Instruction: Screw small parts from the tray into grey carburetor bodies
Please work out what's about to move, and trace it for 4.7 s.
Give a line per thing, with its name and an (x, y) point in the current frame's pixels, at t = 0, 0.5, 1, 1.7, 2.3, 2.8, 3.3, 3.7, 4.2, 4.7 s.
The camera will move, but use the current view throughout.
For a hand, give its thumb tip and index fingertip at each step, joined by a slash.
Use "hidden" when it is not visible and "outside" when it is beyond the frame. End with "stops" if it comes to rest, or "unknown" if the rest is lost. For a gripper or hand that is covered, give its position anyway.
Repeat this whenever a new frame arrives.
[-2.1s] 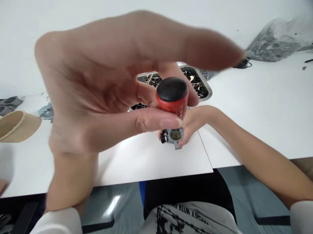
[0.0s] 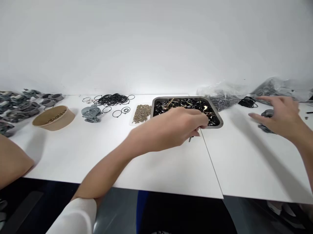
red-handled screwdriver: (193, 134) (175, 138) (172, 135) stops
grey carburetor body: (91, 114) (91, 114) (90, 111) (111, 111) (208, 154) (187, 155) stops
brass shaft with lever: hidden hidden hidden hidden hidden hidden hidden hidden (176, 113) (165, 116)
left hand: (194, 129)/(199, 136) (166, 141)/(167, 139) (106, 113)/(101, 104) (115, 108)/(109, 106) (213, 159)/(211, 151) (174, 146)/(198, 142) (177, 111)/(177, 111) (178, 112)/(179, 111) (175, 116)/(177, 116) (169, 112)/(163, 112)
right hand: (246, 110)/(255, 99) (208, 112)/(207, 107) (209, 111)/(207, 109) (209, 111)/(206, 109) (210, 110)/(207, 112) (210, 110)/(208, 115) (209, 110)/(207, 115) (209, 111)/(207, 114) (202, 109)/(198, 106) (194, 113)/(191, 109)

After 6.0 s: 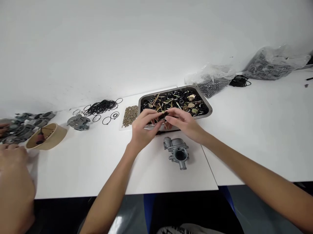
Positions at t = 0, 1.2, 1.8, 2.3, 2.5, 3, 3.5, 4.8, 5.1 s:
red-handled screwdriver: (157, 133) (157, 133) (157, 133) (157, 133) (157, 133) (157, 133) (157, 133) hidden (98, 118)
brass shaft with lever: (159, 118) (167, 155) (168, 156) (161, 157) (161, 156) (168, 154) (168, 154) (179, 157) (178, 156)
small black plastic part: (164, 115) (167, 155) (166, 154) (166, 155) (166, 155) (166, 155) (166, 154) (167, 157) (167, 157)
left hand: (162, 120)/(163, 115) (165, 155)/(167, 157) (164, 157)/(164, 155) (158, 157)/(159, 155) (158, 156)/(155, 150) (164, 154)/(165, 153) (164, 155)/(166, 158) unknown
right hand: (165, 118)/(163, 117) (161, 132)/(163, 145) (161, 133)/(164, 145) (161, 133)/(164, 145) (161, 133)/(164, 144) (161, 133)/(164, 145) (161, 134)/(164, 145) (160, 137)/(161, 148) (160, 137)/(161, 147)

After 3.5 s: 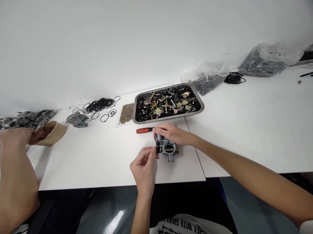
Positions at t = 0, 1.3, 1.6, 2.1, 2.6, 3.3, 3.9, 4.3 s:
red-handled screwdriver: (148, 130) hidden (94, 116) (88, 112) (123, 114) (124, 114) (127, 98) (148, 85)
brass shaft with lever: (160, 148) (169, 151) (169, 151) (168, 151) (168, 150) (168, 150) (168, 149) (166, 149)
right hand: (153, 130)/(156, 140) (151, 133)/(154, 143) (152, 133)/(154, 143) (152, 132)/(152, 139) (151, 132)/(151, 129) (151, 132)/(152, 132) (152, 133)/(154, 133) (155, 138)/(153, 135)

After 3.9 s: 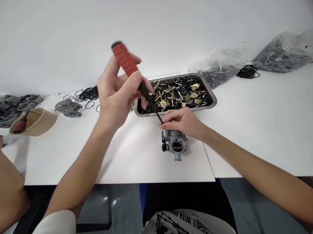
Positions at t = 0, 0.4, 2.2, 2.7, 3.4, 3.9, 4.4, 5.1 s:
red-handled screwdriver: (136, 77) (165, 61) (175, 103) (167, 113) (167, 116) (160, 126) (164, 115) (164, 116)
left hand: (143, 70)/(138, 64) (161, 57)/(150, 44) (153, 90)/(159, 73) unknown
right hand: (158, 128)/(161, 127) (164, 134)/(161, 130) (175, 162)/(159, 147) stops

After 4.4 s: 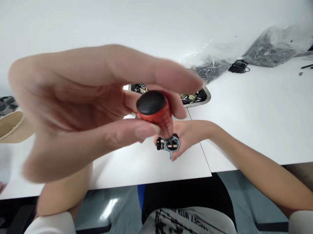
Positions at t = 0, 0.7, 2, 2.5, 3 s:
red-handled screwdriver: (156, 113) hidden (161, 110) (161, 116) (140, 129)
grey carburetor body: (170, 144) (170, 144) (171, 145) (171, 150) (258, 108)
right hand: (173, 161)/(154, 144) (174, 162)/(155, 146) (173, 158)/(159, 133) (171, 150)/(167, 141) (265, 110)/(261, 104)

